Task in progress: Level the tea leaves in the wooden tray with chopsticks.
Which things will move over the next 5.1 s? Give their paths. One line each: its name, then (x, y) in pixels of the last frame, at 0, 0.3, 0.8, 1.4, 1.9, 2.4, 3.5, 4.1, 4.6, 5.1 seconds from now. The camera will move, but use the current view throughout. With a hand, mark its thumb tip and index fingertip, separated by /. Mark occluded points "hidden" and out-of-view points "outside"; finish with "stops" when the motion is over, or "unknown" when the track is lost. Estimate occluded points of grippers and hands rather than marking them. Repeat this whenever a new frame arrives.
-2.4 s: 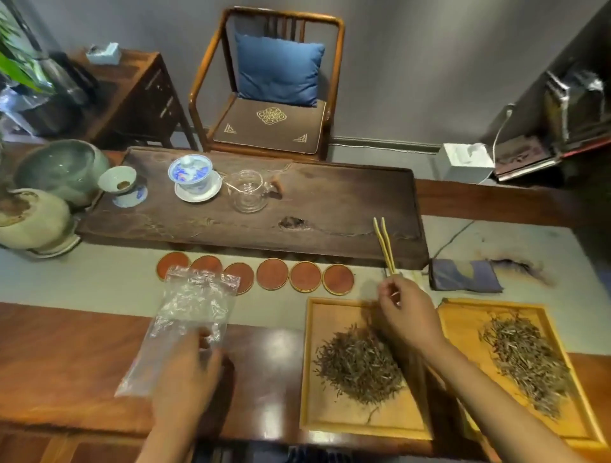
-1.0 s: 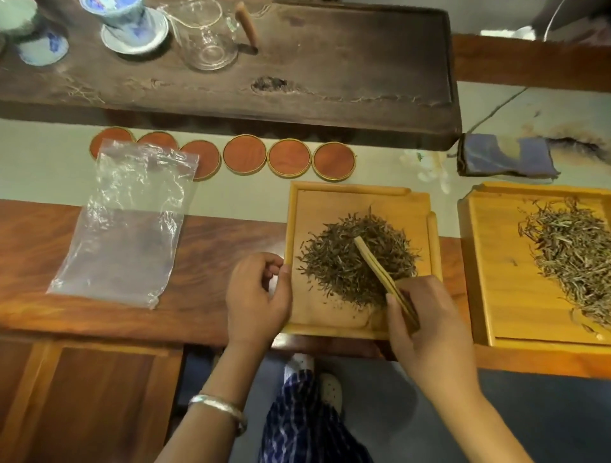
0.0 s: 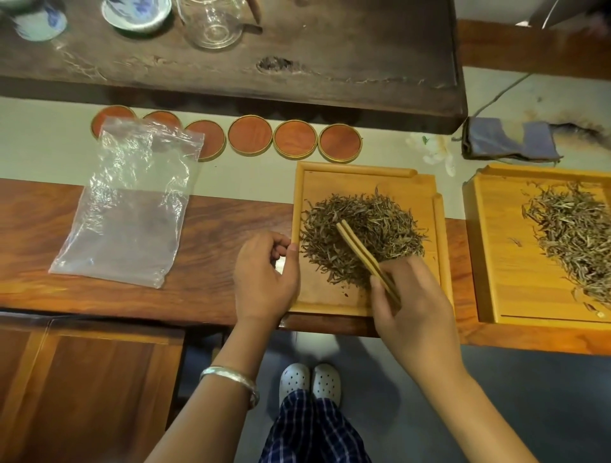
bamboo tea tongs (chopsticks): (368, 259) (349, 272) (345, 284) (334, 306) (338, 295) (341, 274) (327, 256) (327, 252) (329, 225) (333, 219)
pile of dark dried tea leaves: (360, 238) (360, 237) (358, 241) (358, 243) (358, 244) (356, 240) (353, 233) stops
right hand: (375, 279)/(378, 273) (359, 289)/(360, 287) (353, 305)/(354, 301) (348, 332)/(350, 331) (352, 318)/(352, 314) (353, 293)/(354, 290) (341, 276)/(344, 267) (342, 274)/(343, 269) (340, 242)/(341, 241) (342, 233)/(345, 231)

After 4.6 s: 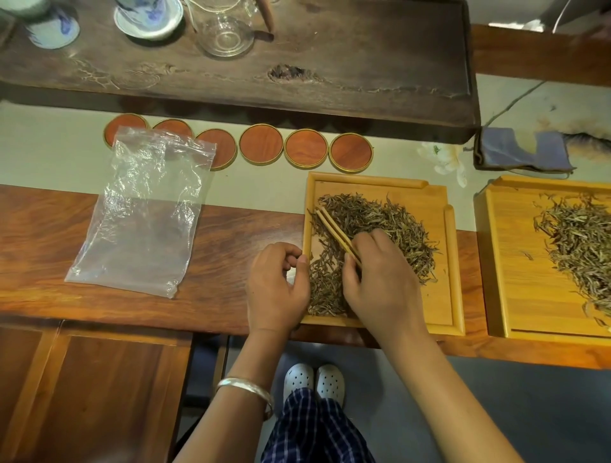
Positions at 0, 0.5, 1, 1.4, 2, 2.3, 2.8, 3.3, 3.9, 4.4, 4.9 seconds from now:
bamboo tea tongs (chopsticks): (341, 238) (345, 233) (414, 269) (387, 267) (355, 251) (348, 263) (385, 270) (384, 301) (386, 323) (387, 322) (433, 299)
right hand: (352, 255)/(353, 255) (355, 247)/(357, 245) (415, 290)/(422, 286) (391, 288)/(396, 281) (363, 275)/(366, 270) (355, 287)/(357, 283) (388, 295)/(392, 289) (392, 328)/(397, 325) (396, 352)/(397, 344) (395, 350)/(395, 342) (442, 326)/(446, 328)

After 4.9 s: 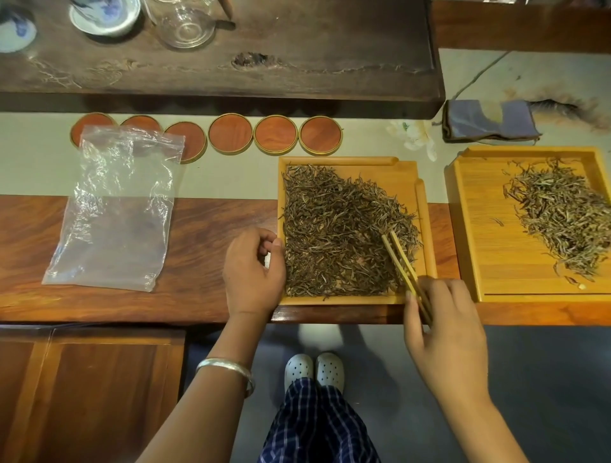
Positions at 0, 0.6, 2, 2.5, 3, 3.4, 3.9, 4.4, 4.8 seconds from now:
bamboo tea tongs (chopsticks): (406, 270) (411, 276) (419, 296) (421, 306) (414, 293) (385, 292) (377, 228) (366, 214) (353, 208)
right hand: (415, 295)/(419, 297) (417, 302)/(423, 301) (422, 324)/(428, 323) (426, 333)/(431, 332) (421, 316)/(426, 316) (394, 314)/(396, 310) (385, 243)/(387, 243) (373, 228)/(376, 228) (362, 218)/(365, 218)

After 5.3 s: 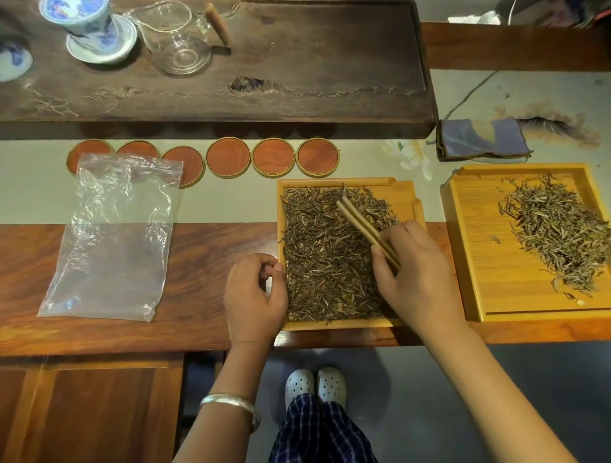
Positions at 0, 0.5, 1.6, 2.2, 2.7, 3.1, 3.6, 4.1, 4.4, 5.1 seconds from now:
bamboo tea tongs (chopsticks): (368, 231) (391, 245) (417, 226) (409, 240) (391, 244) (361, 245) (343, 239) (352, 261) (348, 279) (363, 260)
right hand: (376, 248)/(381, 247) (397, 260)/(403, 258) (422, 241)/(428, 240) (415, 256)/(422, 253) (399, 263)/(406, 263) (372, 262)/(375, 260) (353, 254)/(356, 253) (360, 278)/(363, 273) (361, 296)/(363, 296) (371, 276)/(375, 273)

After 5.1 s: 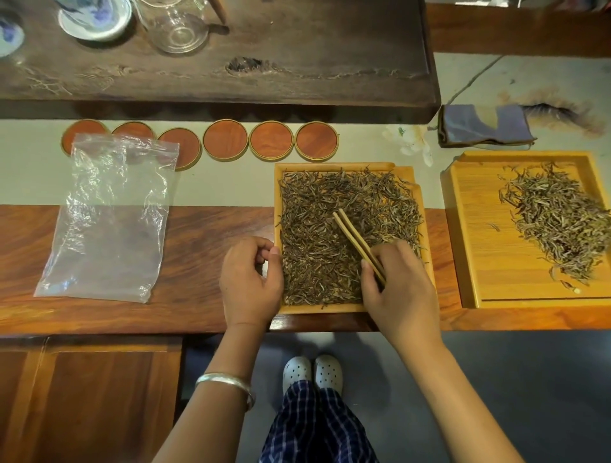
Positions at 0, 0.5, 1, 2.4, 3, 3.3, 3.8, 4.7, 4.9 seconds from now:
bamboo tea tongs (chopsticks): (360, 244) (359, 206) (353, 208) (346, 229) (327, 255) (389, 260) (382, 260) (316, 232) (318, 231)
right hand: (368, 261)/(372, 258) (366, 219)/(372, 219) (360, 223)/(366, 224) (352, 245)/(357, 245) (338, 272)/(339, 269) (392, 278)/(397, 280) (389, 278)/(391, 280) (327, 251)/(329, 246) (328, 251)/(331, 244)

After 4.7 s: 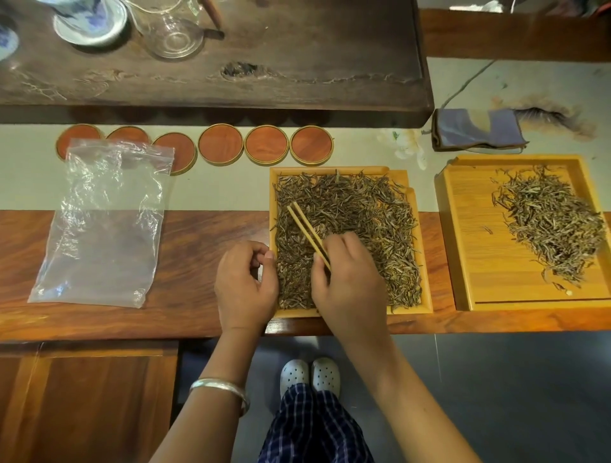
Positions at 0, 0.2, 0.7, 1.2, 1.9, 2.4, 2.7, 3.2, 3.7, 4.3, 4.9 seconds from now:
bamboo tea tongs (chopsticks): (311, 236) (313, 235) (377, 245) (398, 241) (417, 226) (412, 214) (407, 226) (417, 257) (414, 290) (406, 253) (412, 193)
right hand: (322, 255)/(324, 250) (323, 255)/(326, 248) (382, 262)/(388, 265) (402, 258)/(408, 257) (419, 242)/(429, 248) (417, 230)/(424, 230) (414, 243)/(421, 244) (422, 275)/(430, 280) (419, 309)/(424, 310) (410, 270)/(416, 271) (410, 211)/(420, 209)

